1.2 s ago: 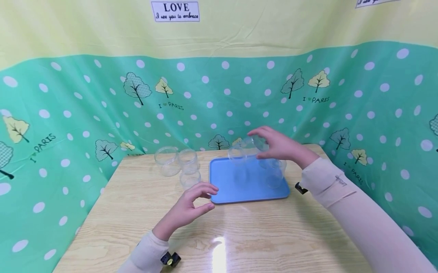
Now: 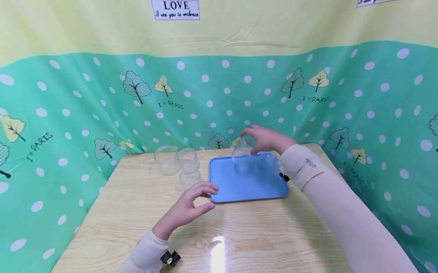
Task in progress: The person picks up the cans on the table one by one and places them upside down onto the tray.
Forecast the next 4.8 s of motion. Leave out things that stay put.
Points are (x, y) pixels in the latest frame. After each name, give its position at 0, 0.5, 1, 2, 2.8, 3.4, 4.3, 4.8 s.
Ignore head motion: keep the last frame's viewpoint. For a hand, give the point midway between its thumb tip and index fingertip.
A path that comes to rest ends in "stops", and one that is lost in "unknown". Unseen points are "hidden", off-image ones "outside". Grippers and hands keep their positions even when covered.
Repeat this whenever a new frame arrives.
tall clear plastic can: (244, 149) (247, 153) stops

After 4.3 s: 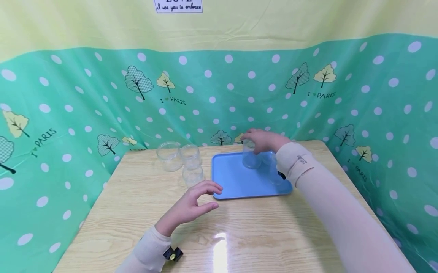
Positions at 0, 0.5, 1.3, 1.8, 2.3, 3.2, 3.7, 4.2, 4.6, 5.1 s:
right hand: (245, 147) (241, 146) (244, 147) (246, 152) (250, 159) (255, 176) (259, 181) (262, 181) (261, 181) (258, 181)

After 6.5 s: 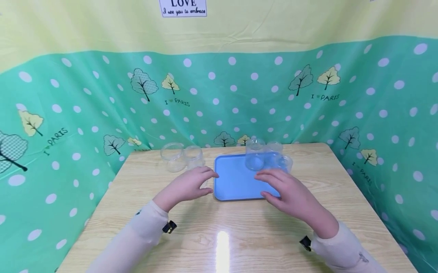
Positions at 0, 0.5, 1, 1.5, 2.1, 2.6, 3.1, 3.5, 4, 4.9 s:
left hand: (213, 185) (208, 176) (205, 175) (203, 174) (200, 177) stops
right hand: (257, 188) (256, 193) (258, 195) (258, 195) (257, 198) (257, 201) (257, 202) (257, 203) (258, 202) (260, 195)

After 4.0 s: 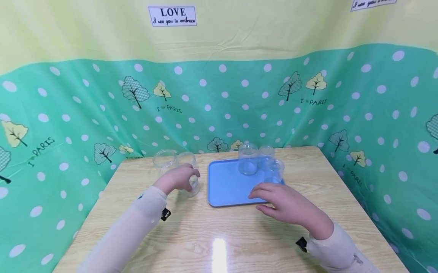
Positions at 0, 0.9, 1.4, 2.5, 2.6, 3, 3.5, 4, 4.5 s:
short clear plastic can: (190, 184) (192, 186) (196, 184) (212, 183) (214, 184) (218, 187) (222, 189) (224, 191) (228, 194)
left hand: (192, 185) (191, 185) (196, 186) (208, 187) (209, 189) (212, 193) (217, 198) (218, 200) (218, 201)
right hand: (251, 206) (252, 199) (252, 196) (252, 191) (252, 191) (252, 191) (251, 190) (249, 190) (246, 191)

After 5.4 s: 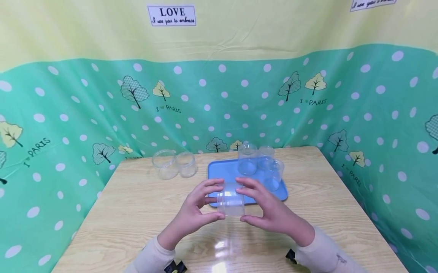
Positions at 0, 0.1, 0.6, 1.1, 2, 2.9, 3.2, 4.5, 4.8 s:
short clear plastic can: (231, 199) (231, 199) (230, 199) (230, 200) (232, 197) (242, 180) (245, 174) stops
left hand: (220, 204) (220, 204) (220, 204) (218, 205) (217, 201) (216, 195) stops
right hand: (237, 205) (236, 206) (237, 208) (236, 209) (238, 204) (247, 186) (249, 179) (244, 173) (243, 175)

